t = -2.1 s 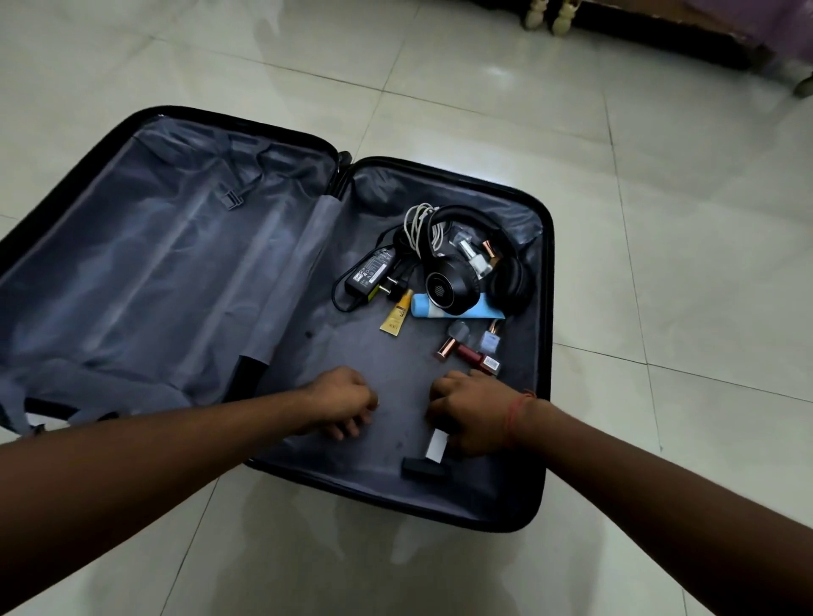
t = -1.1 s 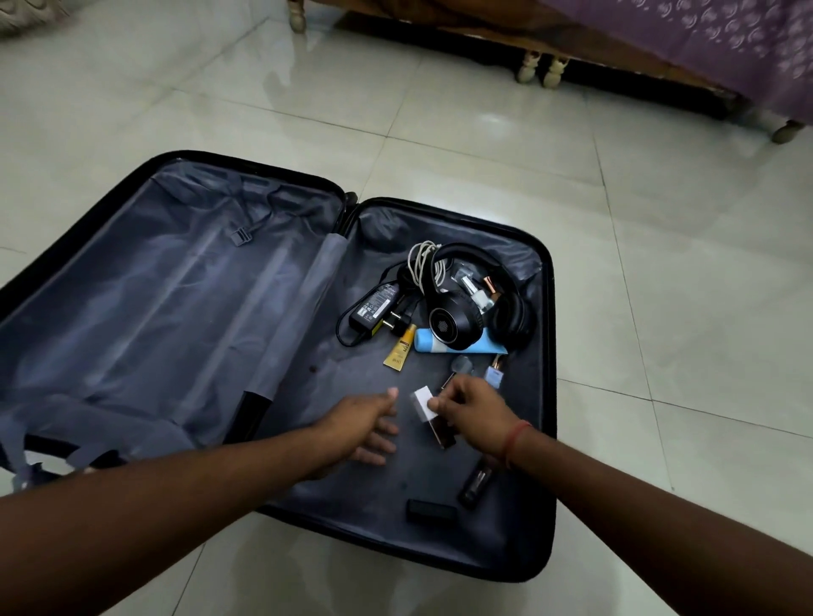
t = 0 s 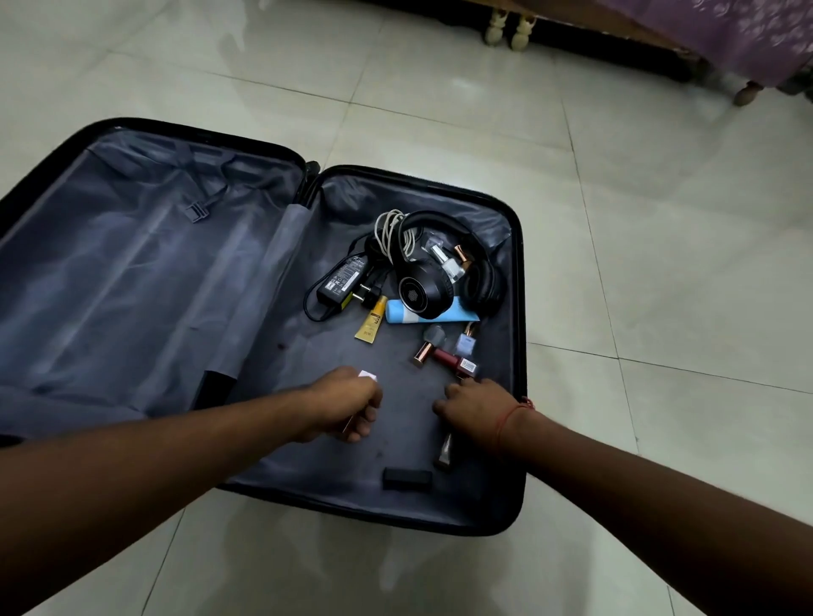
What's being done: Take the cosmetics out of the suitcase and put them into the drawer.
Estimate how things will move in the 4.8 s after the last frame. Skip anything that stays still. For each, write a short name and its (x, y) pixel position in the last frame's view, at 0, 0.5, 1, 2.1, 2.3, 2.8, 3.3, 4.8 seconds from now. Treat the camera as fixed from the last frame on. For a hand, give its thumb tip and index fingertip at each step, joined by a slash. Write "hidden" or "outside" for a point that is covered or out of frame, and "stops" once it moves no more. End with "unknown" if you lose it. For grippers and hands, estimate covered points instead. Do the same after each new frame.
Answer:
rectangular lipstick with shiny silver cap: (358, 400) (355, 399) (343, 379) (322, 367) (330, 368) (357, 252) hidden hidden
dark maroon lipstick tube: (448, 446) (374, 408) (355, 395) (338, 372) (346, 376) (381, 282) hidden hidden
red nail polish bottle: (455, 362) hidden hidden (361, 376) (367, 380) (416, 299) hidden hidden
grey nail polish with copper cap: (429, 343) (429, 343) (429, 343) (429, 343) (449, 320) (523, 232) hidden hidden
left hand: (374, 401)/(375, 405) (395, 409)/(383, 399) (371, 402)/(370, 389) (360, 372)/(351, 363) (365, 378)/(356, 369) (410, 292)/(390, 263) unknown
right hand: (453, 415)/(440, 404) (409, 384)/(395, 373) (429, 381)/(431, 366) (416, 362)/(408, 352) (429, 374)/(433, 367) (508, 235)/(505, 257) unknown

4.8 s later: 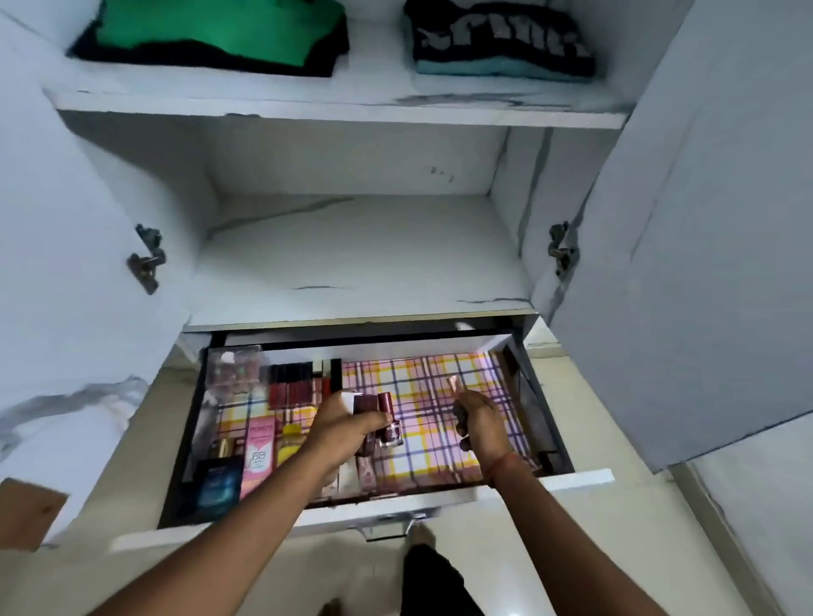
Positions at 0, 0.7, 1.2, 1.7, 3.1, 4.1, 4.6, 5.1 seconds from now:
rectangular lipstick with shiny silver cap: (348, 409) (426, 368) (419, 358) (419, 358) (430, 379) (326, 381) (321, 381) (343, 368)
dark maroon lipstick tube: (366, 422) (436, 387) (428, 376) (429, 374) (440, 378) (363, 370) (348, 367) (346, 360)
red nail polish bottle: (389, 420) (454, 388) (446, 379) (447, 378) (479, 359) stops
grey nail polish with copper cap: (460, 404) (490, 363) stops
left hand: (388, 418)/(380, 410) (452, 383)/(447, 383) (445, 373)/(443, 375) (448, 371)/(447, 374) (436, 364)/(438, 374) (326, 376)/(332, 379) (322, 379)/(324, 383) (343, 364)/(339, 367)
right hand: (457, 400)/(464, 413) (491, 367)/(491, 367) (497, 371)/(495, 366) (467, 395)/(452, 369) (483, 386)/(474, 366) (369, 373)/(366, 375) (354, 370)/(350, 379) (346, 383)/(347, 377)

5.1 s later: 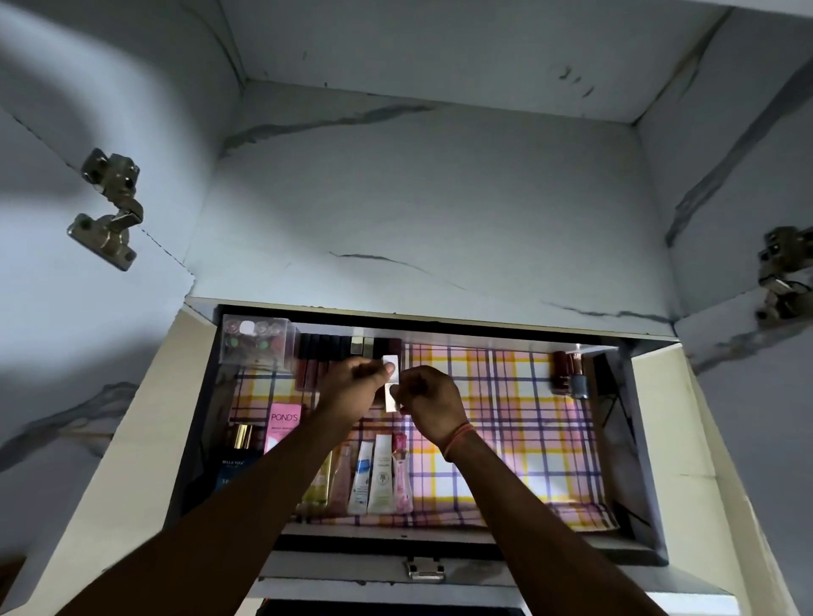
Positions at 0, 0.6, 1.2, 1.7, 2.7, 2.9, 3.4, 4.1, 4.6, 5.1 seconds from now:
rectangular lipstick with shiny silver cap: (391, 382) (412, 364) (408, 366) (424, 428) hidden hidden hidden hidden hidden hidden
left hand: (392, 365)/(385, 367) (375, 399)/(394, 351) (383, 390)/(388, 361) outside outside outside outside outside outside outside
right hand: (392, 391)/(395, 387) (415, 364)/(415, 369) (424, 364)/(415, 367) (282, 499)/(314, 516) outside outside outside outside outside outside

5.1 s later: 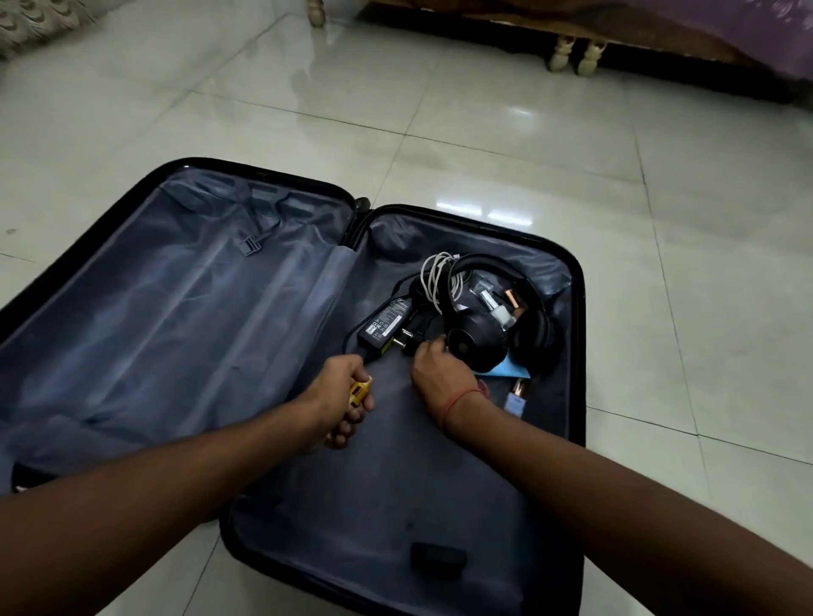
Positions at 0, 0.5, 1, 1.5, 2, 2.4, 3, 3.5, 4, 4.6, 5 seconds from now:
small yellow tube: (358, 392) hidden hidden hidden (382, 362) (387, 328) (401, 320) (451, 270) hidden hidden hidden
light blue cream tube: (483, 365) (411, 403) (385, 433) (381, 431) (405, 405) (405, 376) (418, 367) (468, 364) hidden hidden hidden
pale blue nail polish with rose-gold cap: (516, 399) (508, 399) (499, 398) (491, 398) (432, 373) (431, 354) (442, 348) (501, 343) hidden hidden hidden
white nail polish with silver cap: (498, 311) (498, 311) (498, 311) (498, 311) (498, 311) (498, 311) (486, 306) (596, 298) hidden hidden hidden
left hand: (367, 379)/(371, 405) (392, 372)/(388, 387) (423, 413)/(412, 411) (434, 397)/(406, 397) (438, 375)/(427, 366) (435, 344)/(419, 329) (444, 337)/(429, 321) (533, 299)/(482, 289) unknown
right hand: (438, 354)/(433, 336) (401, 355)/(423, 356) (485, 395)/(498, 386) (488, 418)/(495, 414) (431, 406)/(445, 373) (498, 320)/(501, 311) (506, 315)/(504, 301) (590, 310)/(591, 309) unknown

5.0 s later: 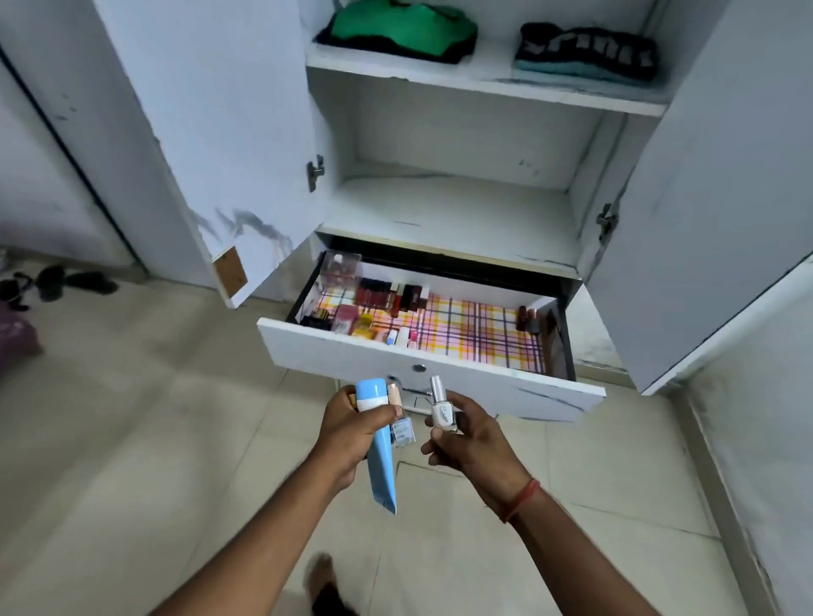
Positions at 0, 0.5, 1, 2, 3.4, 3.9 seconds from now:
light blue cream tube: (379, 442) (410, 320) (468, 302) (467, 302) (457, 309) (459, 313)
pale blue nail polish with rose-gold cap: (400, 419) (431, 322) (482, 303) (481, 304) (501, 316) (501, 317)
white nail polish with silver cap: (442, 406) (469, 309) (514, 315) (507, 316) hidden (513, 324)
left hand: (398, 412)/(388, 400) (434, 307)/(426, 296) (491, 288)/(477, 291) (485, 294)/(477, 291) (473, 290)/(467, 304) (462, 288)/(463, 305)
right hand: (434, 434)/(434, 409) (454, 321)/(465, 307) (506, 320)/(509, 314) (509, 335)/(510, 317) (502, 325)/(502, 312) (503, 328)/(504, 314)

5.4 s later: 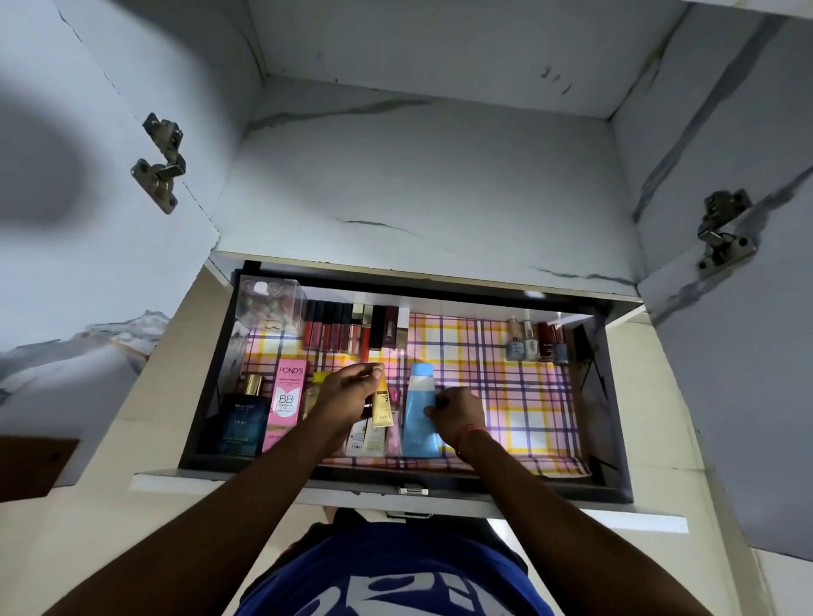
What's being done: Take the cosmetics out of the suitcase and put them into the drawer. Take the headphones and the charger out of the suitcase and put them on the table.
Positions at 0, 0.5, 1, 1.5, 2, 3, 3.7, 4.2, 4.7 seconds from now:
small yellow tube: (381, 400) (430, 405) (454, 430) (449, 433) (451, 441) hidden hidden hidden hidden
left hand: (380, 371)/(383, 366) (427, 377)/(426, 374) (416, 434)/(426, 407) (413, 437)/(421, 414) (418, 430)/(420, 418) outside outside outside outside
right hand: (427, 409)/(431, 403) (428, 409)/(434, 406) (455, 431)/(455, 430) (449, 432)/(456, 432) (443, 394)/(444, 406) outside outside outside outside

